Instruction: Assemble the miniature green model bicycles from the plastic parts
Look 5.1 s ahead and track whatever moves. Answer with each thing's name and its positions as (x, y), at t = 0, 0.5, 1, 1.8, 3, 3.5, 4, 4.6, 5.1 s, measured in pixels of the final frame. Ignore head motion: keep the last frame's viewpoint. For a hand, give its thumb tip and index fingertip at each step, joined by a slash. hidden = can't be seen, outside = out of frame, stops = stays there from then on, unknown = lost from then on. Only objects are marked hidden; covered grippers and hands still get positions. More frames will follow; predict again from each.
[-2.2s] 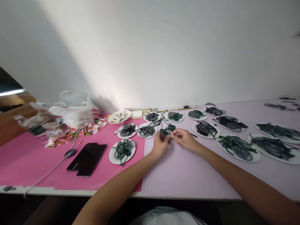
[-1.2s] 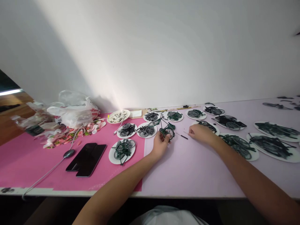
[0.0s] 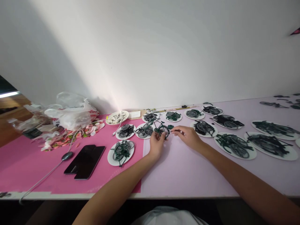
small black screwdriver: (180, 135) (178, 134) (177, 133) stops
right hand: (173, 132)/(171, 132) (173, 132)/(171, 133) (171, 134)/(170, 134) (173, 136)/(174, 135) stops

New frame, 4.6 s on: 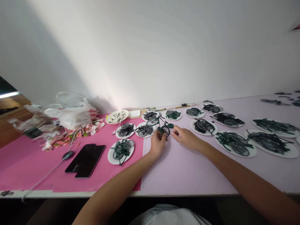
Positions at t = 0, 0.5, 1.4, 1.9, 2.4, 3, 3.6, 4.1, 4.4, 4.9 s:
miniature green model bicycle: (163, 128) (162, 128) (163, 128) (163, 128) (164, 128) (166, 128) (168, 128) stops
small black screwdriver: (175, 133) (175, 132) (176, 133) (174, 133) (177, 132) (181, 124) (181, 124) (182, 128) stops
left hand: (167, 132)/(163, 133) (167, 132)/(163, 133) (169, 133)/(164, 133) (167, 132)/(162, 135) (170, 134)/(163, 136) (172, 135)/(168, 134) (174, 137)/(169, 132) (168, 130)/(171, 136) (168, 132)/(168, 136) (168, 131)/(167, 134)
right hand: (172, 134)/(174, 136) (172, 133)/(174, 135) (171, 132)/(177, 139) (171, 134)/(173, 134) (172, 131)/(178, 136) (176, 125)/(178, 128) (174, 127)/(181, 128) (176, 128)/(184, 128) (176, 128)/(183, 129) (179, 126)/(182, 126)

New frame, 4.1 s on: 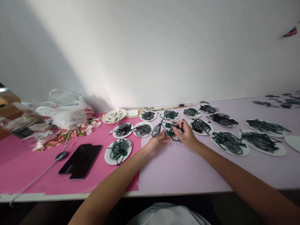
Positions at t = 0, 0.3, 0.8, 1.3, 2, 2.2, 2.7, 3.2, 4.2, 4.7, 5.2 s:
small black screwdriver: (180, 128) (180, 129) (181, 128) (179, 134) (179, 136) (179, 136) (179, 135) (179, 135) (179, 135) (180, 135) hidden
left hand: (166, 130)/(168, 135) (166, 132)/(166, 136) (166, 131)/(165, 134) (165, 131)/(163, 132) (165, 131)/(162, 133) (165, 131)/(162, 133) (165, 131)/(161, 135) (165, 132)/(163, 134) (166, 133)/(164, 135) stops
right hand: (174, 128)/(181, 128) (174, 128)/(181, 129) (176, 126)/(180, 126) (173, 133)/(175, 134) (174, 134)/(181, 138) (174, 135)/(181, 138) (174, 135)/(180, 138) (169, 137)/(177, 137) (166, 139)/(177, 136) (172, 135)/(179, 132) (169, 137)/(174, 136)

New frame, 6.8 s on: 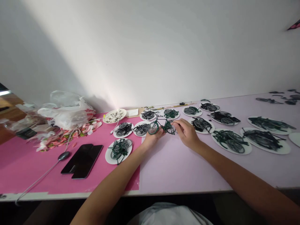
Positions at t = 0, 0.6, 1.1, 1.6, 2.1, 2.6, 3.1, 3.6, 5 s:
small black screwdriver: (180, 128) (175, 131) stops
right hand: (175, 125)/(172, 126) (170, 129)/(167, 129) (170, 129)/(168, 130) (170, 130)/(166, 131) (170, 131)/(168, 130) (171, 132)/(171, 131) (171, 132)/(171, 131) (170, 131)/(173, 133) (170, 129)/(176, 135)

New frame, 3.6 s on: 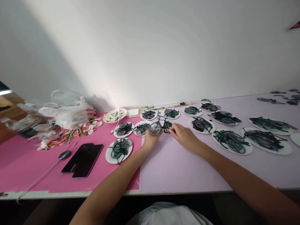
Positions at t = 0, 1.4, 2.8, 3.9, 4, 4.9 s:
miniature green model bicycle: (160, 126) (162, 128) (165, 128) stops
small black screwdriver: (172, 130) (174, 129) (182, 124) stops
left hand: (165, 129)/(162, 131) (166, 131)/(163, 132) (166, 133)/(164, 133) (167, 134)/(165, 133) stops
right hand: (171, 131)/(173, 132) (170, 129)/(177, 135) (175, 123)/(182, 126) stops

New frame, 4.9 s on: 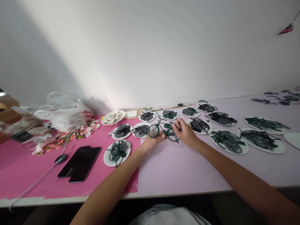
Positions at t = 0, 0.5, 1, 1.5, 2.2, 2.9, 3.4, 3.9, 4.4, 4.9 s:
miniature green model bicycle: (164, 130) (164, 130) (164, 130) (161, 127) stops
small black screwdriver: (179, 128) (179, 128) (179, 127) (177, 127) (174, 133) stops
left hand: (166, 136)/(163, 135) (167, 136)/(162, 135) (167, 136)/(163, 136) (164, 132)/(161, 131) stops
right hand: (173, 126)/(179, 128) (173, 126)/(179, 128) (173, 125)/(179, 128) (173, 126)/(171, 126) (169, 130)/(165, 129) (169, 131)/(165, 130) (169, 131)/(164, 131) (168, 131)/(166, 133) (168, 131)/(175, 139) (169, 129)/(174, 138)

